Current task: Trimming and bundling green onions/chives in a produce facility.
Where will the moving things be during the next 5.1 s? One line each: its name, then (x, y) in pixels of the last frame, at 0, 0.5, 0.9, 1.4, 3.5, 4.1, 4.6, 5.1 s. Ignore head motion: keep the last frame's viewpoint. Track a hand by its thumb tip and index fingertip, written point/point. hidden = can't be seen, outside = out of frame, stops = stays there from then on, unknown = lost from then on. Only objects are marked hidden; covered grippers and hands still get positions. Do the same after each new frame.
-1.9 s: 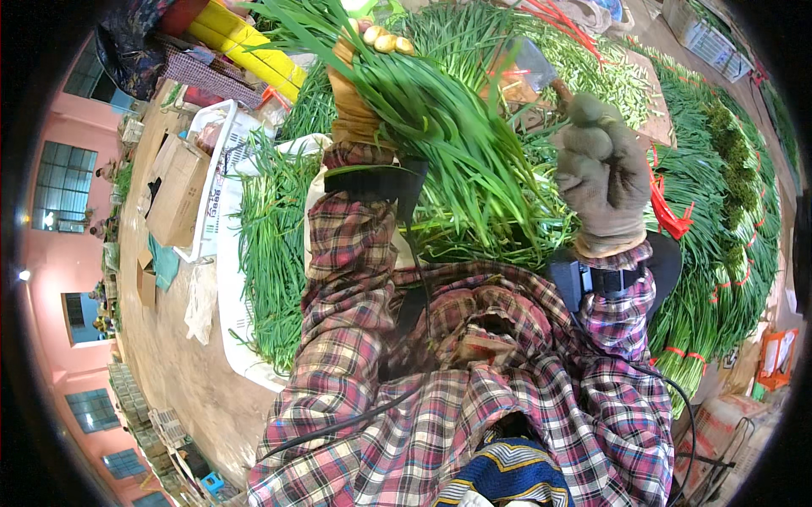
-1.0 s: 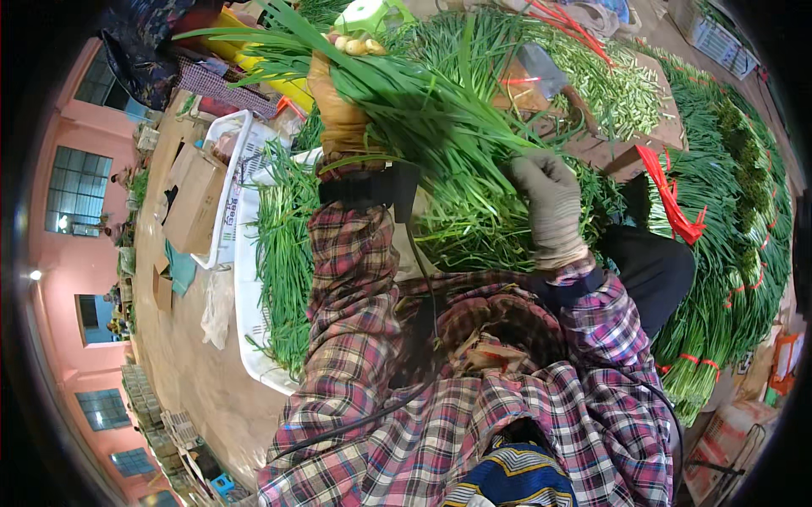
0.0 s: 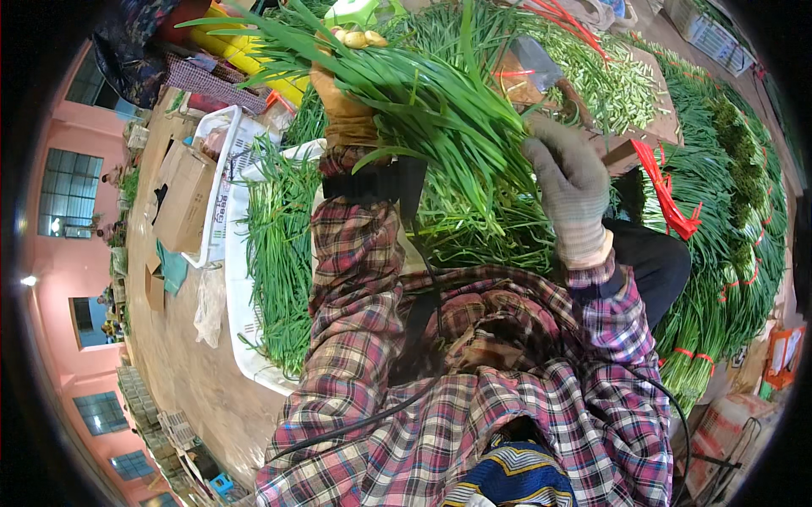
bunch of green chives: (425, 104) (418, 102) (415, 107) (410, 107) (421, 116) hidden hidden (403, 114)
left hand: (309, 38)/(327, 33) (316, 41)/(340, 35) (321, 48)/(342, 45) (328, 42)/(344, 41) (295, 39)/(312, 40) unknown
right hand: (524, 149)/(528, 129) (483, 146)/(483, 111) (496, 121)/(495, 117) (478, 129)/(479, 105) (498, 146)/(507, 133) (557, 152)/(554, 141) (546, 144)/(538, 135) (483, 136)/(487, 127)

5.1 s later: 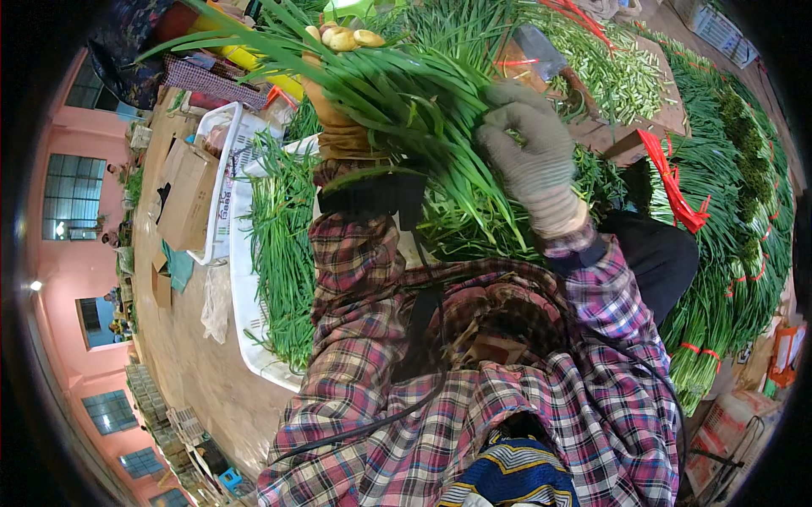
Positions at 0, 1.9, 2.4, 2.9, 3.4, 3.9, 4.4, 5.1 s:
bunch of green chives: (409, 104) (449, 119) (435, 144) (440, 144) (483, 47) (458, 55) (457, 48) (475, 50)
left hand: (319, 57)/(327, 41) (332, 29)/(354, 24) (325, 24)/(342, 23) (384, 37)/(402, 35) outside outside (452, 47)/(443, 28) (475, 46)/(432, 42)
right hand: (491, 126)/(495, 117) (580, 77)/(565, 63) (532, 140)/(480, 160) (481, 209)/(468, 203) (507, 54)/(482, 54) (470, 58)/(477, 66) (452, 54)/(476, 59) (463, 122)/(461, 121)

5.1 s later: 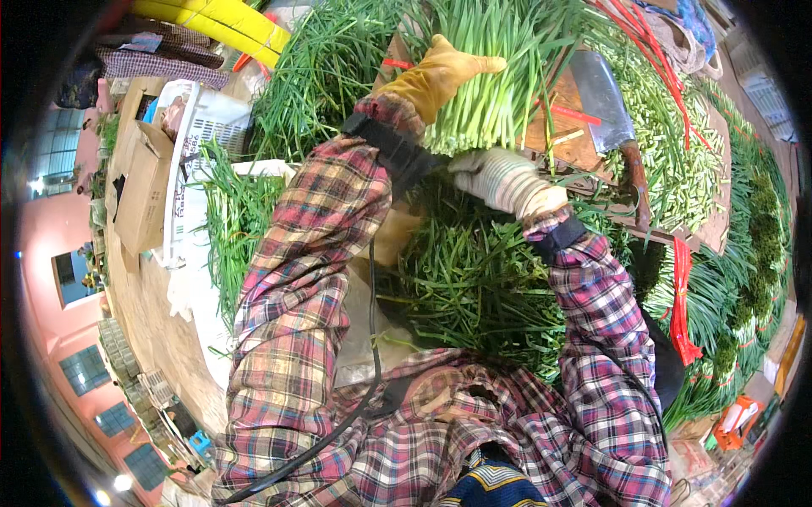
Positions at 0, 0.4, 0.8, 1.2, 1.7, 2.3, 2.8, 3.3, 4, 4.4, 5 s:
bunch of green chives: (495, 57) (497, 62) (485, 58) (485, 58) (485, 58) (485, 58) (485, 58) (481, 57) (458, 25) (456, 39) (463, 36)
red tie strip: (571, 114) (571, 114) (571, 114) (548, 108) (563, 107) (540, 109) (556, 105) (572, 72) (457, 55) (452, 71) (475, 49)
left hand: (502, 65)/(436, 35) (490, 53)/(423, 29) (390, 72)/(386, 67) (403, 72)/(382, 62) (384, 59)/(377, 44) (410, 71)/(400, 71) (408, 70)/(415, 70) (393, 61)/(405, 61) (426, 53)/(426, 51) (436, 74)/(437, 71) (473, 80)/(447, 48)
right hand: (459, 183)/(455, 174) (552, 122)/(554, 120) (551, 162)/(556, 162) (561, 130)/(562, 117) (583, 112)/(578, 108) (565, 123)/(569, 111) (560, 118)/(540, 80) (559, 72)/(553, 70) (442, 56)/(437, 41) (446, 72)/(441, 62) (464, 57)/(462, 43)

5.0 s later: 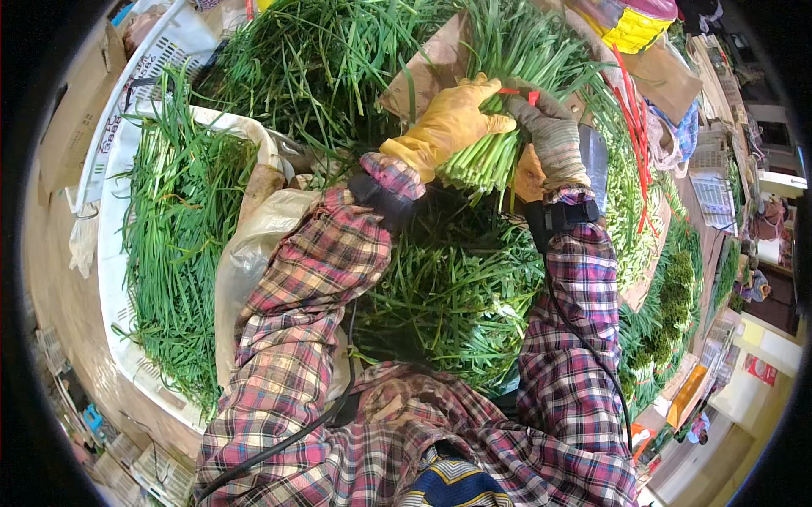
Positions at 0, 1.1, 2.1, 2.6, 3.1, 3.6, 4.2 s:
bunch of green chives: (514, 76) (519, 96) (531, 127) (617, 97) (637, 161) (595, 154) (590, 150)
red tie strip: (518, 93) (515, 100) (525, 135) (553, 104) (580, 140) (554, 126) (551, 117)
left hand: (512, 124)/(495, 79) (511, 109)/(492, 77) (545, 92)/(550, 98) (596, 81)/(559, 36) (567, 100)/(539, 41) (504, 164)/(528, 88) (503, 142)/(518, 95)
right hand: (513, 99)/(513, 83) (519, 103)/(516, 88) (532, 143)/(530, 127) (570, 119)/(570, 104) (569, 143)/(568, 135) (550, 125)/(545, 128) (556, 109)/(554, 117)

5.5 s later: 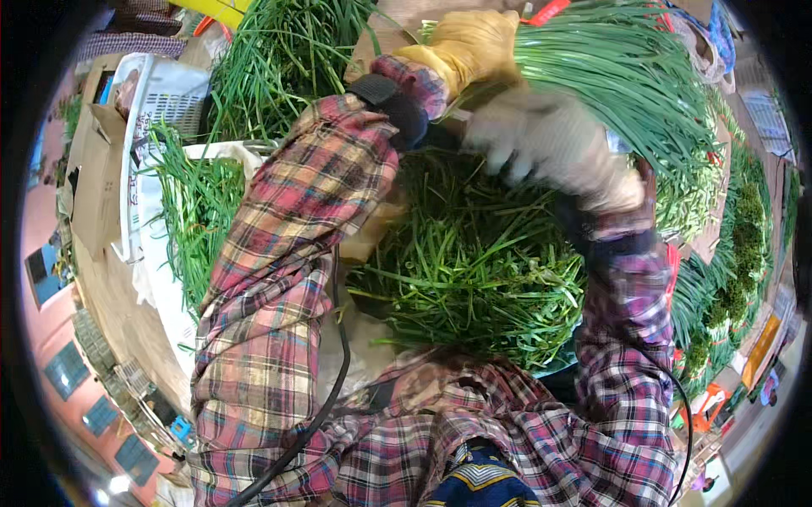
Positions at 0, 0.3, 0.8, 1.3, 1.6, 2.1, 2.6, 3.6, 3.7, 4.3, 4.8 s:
bunch of green chives: (590, 66) (599, 68) (593, 70) (591, 66) (590, 64) (594, 69) (603, 65) (579, 60) (574, 59) (582, 55) (585, 48)
red tie strip: (543, 15) (547, 13) (544, 13) (543, 8) (541, 5) (549, 9) (541, 19) (552, 37) (550, 40) (546, 4) outside
left hand: (522, 69)/(507, 21) (526, 86)/(511, 19) (534, 90)/(505, 18) (527, 82)/(502, 14) (525, 81)/(499, 14) (515, 87)/(507, 19) (510, 93)/(499, 23) (534, 87)/(510, 26) (538, 87)/(515, 25) (537, 91)/outside (538, 85)/(509, 26)
right hand: (487, 126)/(476, 116) (444, 105)/(441, 109) (463, 106)/(453, 107) (397, 282)/(394, 271) (432, 118)/(432, 122) (438, 90)/(431, 92) (561, 148)/(558, 111) outside outside outside (594, 151)/(586, 133)

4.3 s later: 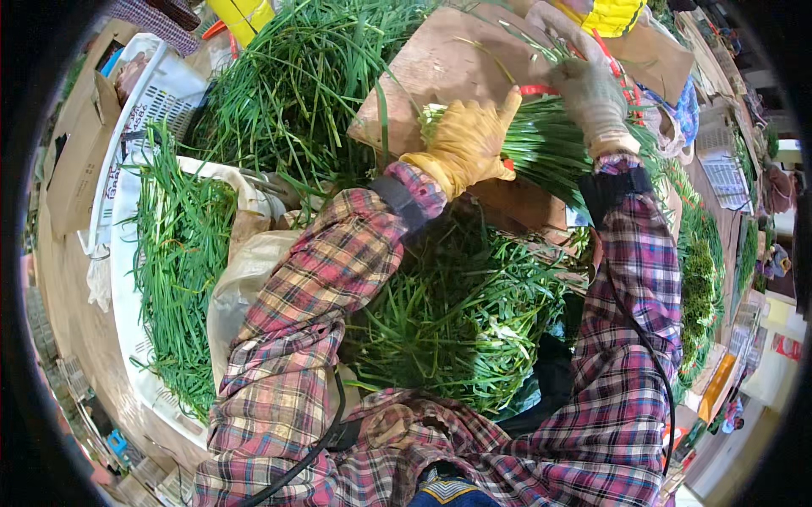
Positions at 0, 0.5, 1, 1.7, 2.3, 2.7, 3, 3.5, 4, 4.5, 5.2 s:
bunch of green chives: (552, 139) (556, 133) (541, 136) (533, 135) (551, 131) (563, 132) (561, 130) (562, 124) (572, 127) (568, 127) (553, 140)
red tie strip: (530, 91) (507, 84) (499, 92) (497, 95) (506, 92) (516, 101) (517, 100) (508, 77) (524, 95) (526, 93) (523, 107)
left hand: (508, 169)/(507, 86) (509, 164)/(495, 108) (503, 168)/(491, 118) (502, 160)/(493, 126) (508, 158)/(494, 92) (495, 137)/(497, 111) (492, 137)/(500, 110) (512, 145)/(509, 115) (509, 134)/(506, 109) (513, 140)/(507, 108) (516, 135)/(498, 119)
right hand: (554, 68)/(558, 68) (553, 226)/(547, 210) (495, 76)/(500, 61) (485, 80)/(494, 73) (500, 108)/(504, 100) (513, 153)/(514, 134) (502, 153)/(503, 135) (517, 80)/(515, 85) (517, 101)/(522, 98) (524, 116)/(524, 105) (515, 114)/(511, 83)

